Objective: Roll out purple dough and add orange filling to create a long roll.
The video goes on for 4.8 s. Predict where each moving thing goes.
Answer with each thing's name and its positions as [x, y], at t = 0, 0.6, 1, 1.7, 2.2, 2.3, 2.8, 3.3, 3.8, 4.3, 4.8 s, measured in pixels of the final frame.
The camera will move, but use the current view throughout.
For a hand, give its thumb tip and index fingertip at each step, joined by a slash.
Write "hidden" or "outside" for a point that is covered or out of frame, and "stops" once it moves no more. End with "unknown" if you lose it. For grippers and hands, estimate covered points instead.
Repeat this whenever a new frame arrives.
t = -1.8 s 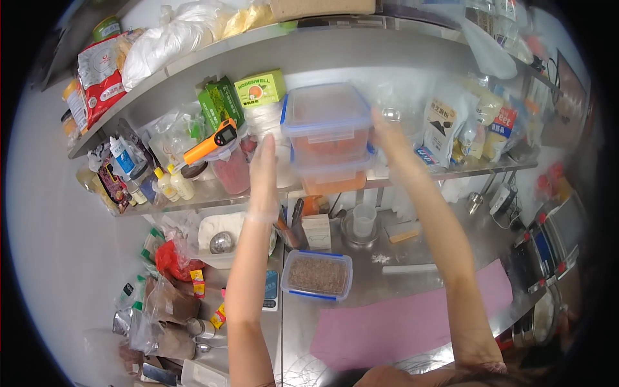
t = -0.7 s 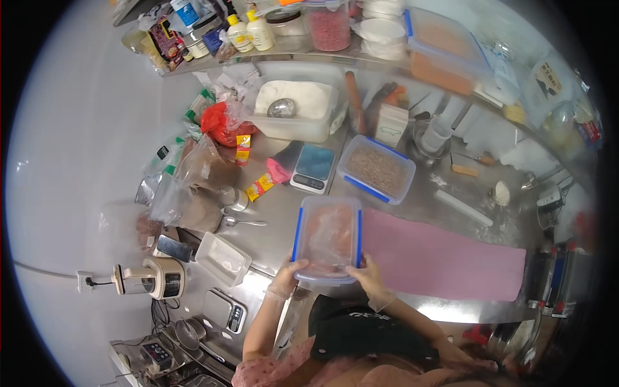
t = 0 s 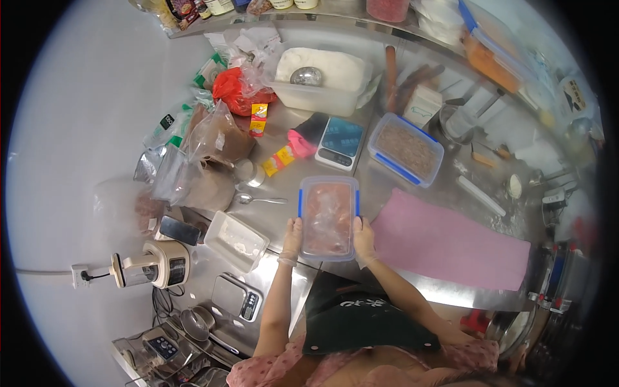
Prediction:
translucent container lid: [328, 218] [330, 217] [335, 206] [414, 143] [409, 145] stops
clear plastic wrap: [328, 223] [332, 221] [332, 221] [332, 221] [346, 211] [349, 215] [337, 215] [343, 223] [327, 225] stops
large lump of orange filling: hidden hidden hidden [328, 212] [328, 212] [328, 212] [328, 212] [322, 217] [311, 226] [318, 226] [340, 235]
left hand: [299, 219]/[302, 222] [300, 228]/[298, 226] [318, 228]/[309, 215] [306, 233]/[305, 229] [348, 219]/[347, 213] [337, 223]/[332, 214] [295, 231]/[301, 230] [302, 244]/[307, 226] [272, 231]/[279, 218] [262, 229]/[253, 220] [327, 233]/[321, 213]
right hand: [356, 220]/[356, 219] [356, 232]/[360, 227] [358, 228]/[367, 213] [432, 144]/[432, 134] [354, 218]/[358, 209] [368, 211]/[369, 208] [367, 223]/[371, 210] [312, 242]/[316, 226] [315, 236]/[309, 217] [328, 216]/[318, 210] [339, 219]/[327, 218]

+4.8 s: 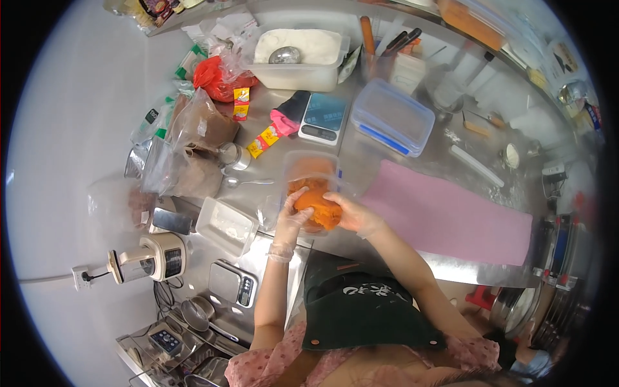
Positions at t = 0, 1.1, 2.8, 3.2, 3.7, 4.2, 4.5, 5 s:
large lump of orange filling: [318, 207] [432, 201] [424, 200] [421, 199] [409, 197] [415, 195] [402, 189] [390, 191]
left hand: [312, 210]/[305, 190] [404, 214]/[411, 195] [398, 212]/[401, 198] [390, 207]/[393, 194] [383, 218]/[387, 199] [379, 210]/[383, 192] [376, 209]/[371, 197] [370, 207]/[365, 200]
right hand: [324, 194]/[313, 195] [413, 212]/[411, 198] [406, 212]/[407, 201] [406, 209]/[408, 199] [394, 204]/[396, 200] [398, 211]/[412, 194] [390, 201]/[394, 188] [379, 197]/[379, 194]

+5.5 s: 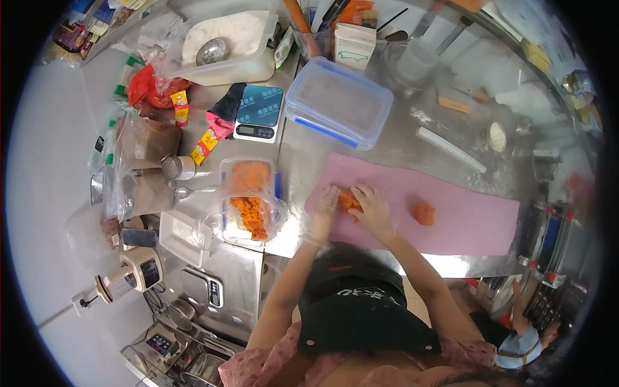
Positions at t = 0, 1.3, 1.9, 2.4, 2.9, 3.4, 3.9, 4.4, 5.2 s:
left hand: [331, 206]/[338, 190] [343, 218]/[348, 203] [353, 214]/[356, 198] [354, 226]/[358, 208] [361, 216]/[364, 197] [364, 225]/[365, 204] [374, 231]/[373, 208] [370, 224]/[374, 201] [352, 205]/[354, 185]
right hand: [352, 210]/[354, 189] [358, 207]/[363, 187] [363, 199]/[363, 188] [369, 203]/[368, 193] [369, 214]/[371, 194] [372, 209]/[373, 199] [380, 206]/[381, 200] [382, 222]/[382, 208] [372, 214]/[367, 196]

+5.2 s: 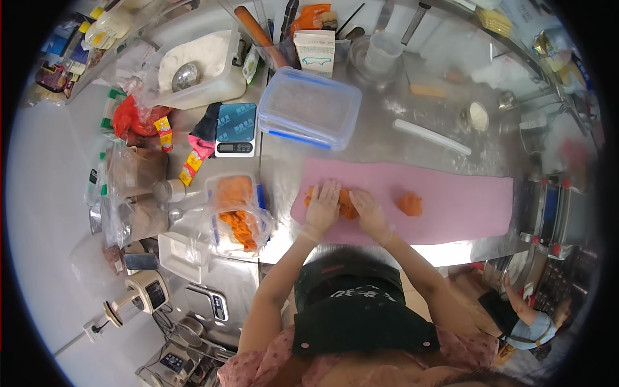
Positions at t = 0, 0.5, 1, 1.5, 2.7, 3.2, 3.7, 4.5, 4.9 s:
small lump of orange filling: [411, 204] [411, 204] [411, 204] [411, 204] [411, 204] [411, 204] [408, 203] [397, 210] [392, 210]
left hand: [338, 206]/[337, 186] [340, 227]/[342, 207] [352, 232]/[352, 213] [356, 219]/[353, 208] [310, 226]/[309, 204] [311, 218]/[311, 198] [322, 220]/[321, 199] [399, 214]/[394, 200] [388, 213]/[381, 201]
right hand: [359, 213]/[351, 196] [354, 231]/[347, 213] [372, 228]/[362, 211] [365, 217]/[366, 196] [320, 211]/[308, 197] [329, 232]/[321, 212] [392, 217]/[398, 195] [392, 222]/[394, 198] [392, 214]/[390, 201]

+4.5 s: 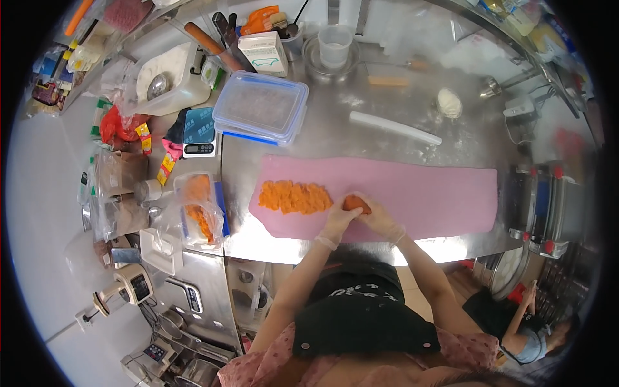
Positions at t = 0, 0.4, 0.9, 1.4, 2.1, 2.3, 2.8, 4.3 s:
large lump of orange filling: [295, 197] [295, 197] [295, 197] [295, 197] [295, 197] [295, 197] [295, 197] [313, 198]
small lump of orange filling: [356, 204] [351, 205] [344, 199] [351, 200] stops
left hand: [360, 209]/[356, 195] [350, 208]/[343, 196] [340, 214]/[335, 193] [355, 219]/[342, 193] [373, 224]/[364, 194] [373, 224]/[368, 194] [353, 225]/[350, 204] [338, 214]/[340, 193]
right hand: [353, 218]/[355, 192] [353, 209]/[353, 196] [343, 199]/[345, 191] [356, 199]/[360, 192] [373, 200]/[373, 191] [379, 202]/[381, 192] [371, 205]/[368, 190] [363, 204]/[356, 192]

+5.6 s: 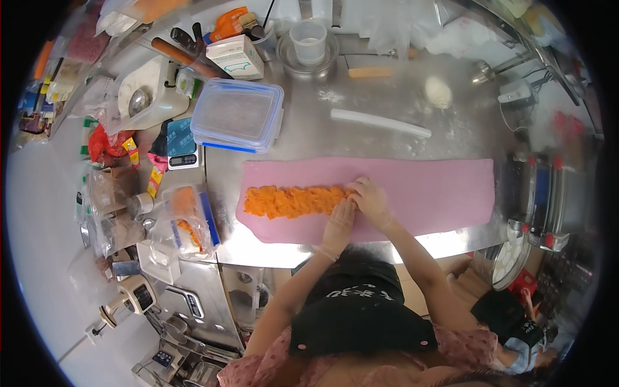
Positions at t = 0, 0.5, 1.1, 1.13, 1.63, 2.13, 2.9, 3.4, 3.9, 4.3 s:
small lump of orange filling: [344, 196] [354, 198] [360, 196] [359, 196] hidden hidden hidden hidden hidden hidden
left hand: [348, 221]/[352, 204] [341, 211]/[344, 191] [357, 222]/[359, 202] [357, 222]/[359, 201] [361, 225]/[364, 207] [341, 223]/[342, 202] [324, 207]/[323, 186] [349, 211]/[351, 189] [363, 213]/[363, 194] [371, 219]/[371, 199]
right hand: [354, 194]/[352, 188] [361, 201]/[360, 187] [367, 205]/[371, 199] [368, 203]/[371, 198] [365, 203]/[358, 193] [350, 202]/[343, 188] [360, 206]/[351, 191] [370, 198]/[368, 183] [369, 194]/[367, 185] [380, 207]/[376, 193]

